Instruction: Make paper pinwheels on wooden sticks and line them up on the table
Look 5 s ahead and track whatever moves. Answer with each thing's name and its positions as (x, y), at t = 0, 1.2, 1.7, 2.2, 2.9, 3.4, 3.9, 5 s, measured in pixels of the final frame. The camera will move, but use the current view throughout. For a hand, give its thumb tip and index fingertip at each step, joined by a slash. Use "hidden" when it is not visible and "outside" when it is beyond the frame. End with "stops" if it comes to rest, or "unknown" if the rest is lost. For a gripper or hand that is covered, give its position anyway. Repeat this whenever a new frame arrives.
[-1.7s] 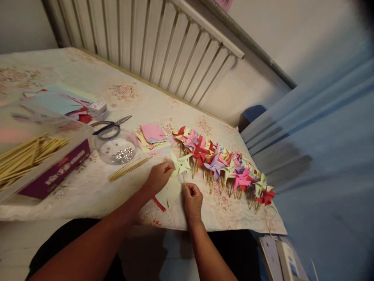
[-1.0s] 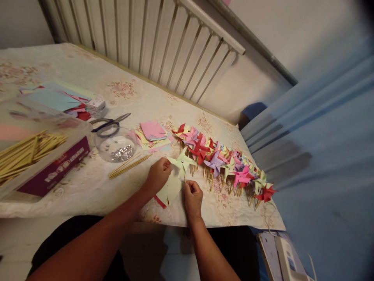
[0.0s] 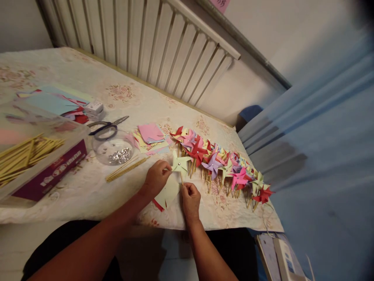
pale green paper pinwheel on a wooden stick: (179, 164) (179, 164) (188, 163) (193, 175) (205, 195) stops
left hand: (169, 171)/(170, 172) (172, 169)/(168, 174) (160, 172)/(161, 175) (141, 184)/(144, 182) (141, 184)/(142, 184) (144, 192)/(146, 185) (151, 196)/(150, 185) (152, 197)/(153, 187)
right hand: (183, 185)/(181, 188) (183, 185)/(181, 189) (189, 186)/(186, 187) (203, 201)/(199, 202) (223, 213)/(218, 208) (181, 193)/(179, 182) (180, 192)/(178, 181) (180, 191)/(175, 185)

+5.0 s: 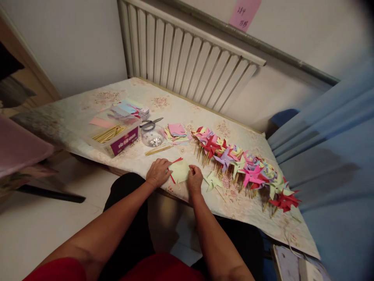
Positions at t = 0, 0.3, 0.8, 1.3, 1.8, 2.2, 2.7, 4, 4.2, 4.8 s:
left hand: (171, 171)/(172, 165) (171, 170)/(172, 163) (170, 170)/(172, 161) (170, 169)/(172, 161) (170, 169)/(172, 160) (170, 168)/(172, 160) (182, 166)/(185, 161) (183, 172)/(185, 162) (181, 171)/(185, 162) (184, 173)/(185, 162)
right hand: (191, 172)/(189, 167) (190, 170)/(188, 166) (189, 167)/(187, 164) (195, 175)/(191, 171) (186, 182)/(180, 181) (175, 177)/(174, 167) (168, 182)/(169, 167) (175, 194)/(178, 179) (174, 184)/(179, 170) (180, 182)/(189, 172)

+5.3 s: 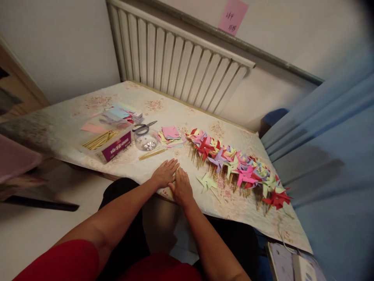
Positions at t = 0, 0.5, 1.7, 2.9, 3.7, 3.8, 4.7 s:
left hand: (177, 175)/(179, 165) (178, 176)/(179, 165) (173, 183)/(176, 167) (169, 180)/(175, 167) (168, 181)/(168, 167) (168, 181)/(167, 167) (153, 176)/(152, 166)
right hand: (169, 183)/(176, 169) (170, 186)/(179, 171) (176, 183)/(183, 172) (163, 178)/(168, 164) (163, 174)/(170, 164) (163, 173)/(170, 163) (206, 193)/(202, 189)

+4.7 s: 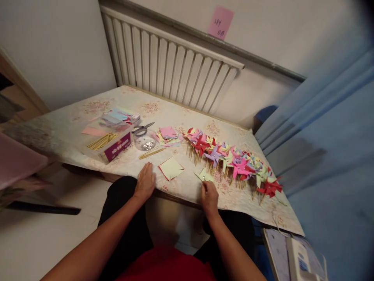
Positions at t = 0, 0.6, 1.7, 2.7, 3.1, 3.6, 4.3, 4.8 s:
pale green paper pinwheel on a wooden stick: (204, 176) (203, 177) (194, 177) (195, 178) (194, 179) stops
left hand: (154, 174)/(152, 164) (154, 181)/(153, 169) (191, 184)/(186, 187) (183, 181)/(180, 172) (180, 175)/(180, 171) (187, 176)/(180, 181) (189, 188)/(185, 191) (187, 188)/(185, 182)
right hand: (204, 186)/(201, 183) (218, 191)/(215, 192) (203, 200)/(201, 201) (203, 201)/(202, 202) (202, 202)/(201, 203) stops

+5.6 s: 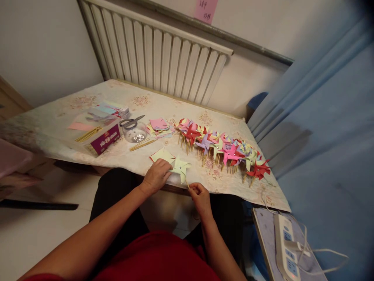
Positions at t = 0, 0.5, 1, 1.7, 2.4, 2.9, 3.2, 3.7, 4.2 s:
left hand: (171, 171)/(172, 171) (179, 177)/(178, 175) (173, 171)/(168, 176) (179, 176)/(174, 180) (186, 179)/(180, 181) (188, 178)/(182, 182) (186, 177)/(181, 181) (179, 179)/(175, 177) (174, 169)/(172, 172)

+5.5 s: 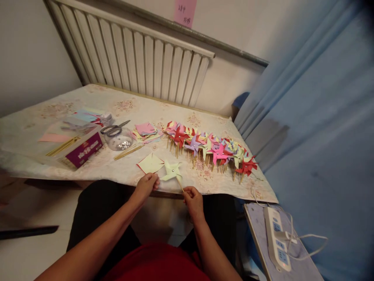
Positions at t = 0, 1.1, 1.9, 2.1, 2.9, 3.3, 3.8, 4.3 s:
pale green paper pinwheel on a wooden stick: (172, 171) (182, 165) (182, 167) (180, 167) (153, 151) stops
left hand: (159, 174)/(158, 180) (138, 162)/(136, 166) stops
right hand: (183, 191)/(184, 191) (194, 182)/(191, 182) (194, 182)/(193, 183) (193, 184)/(191, 185) (164, 163)/(163, 163) (192, 166)/(189, 167) (196, 164)/(194, 165) (196, 164)/(193, 166)

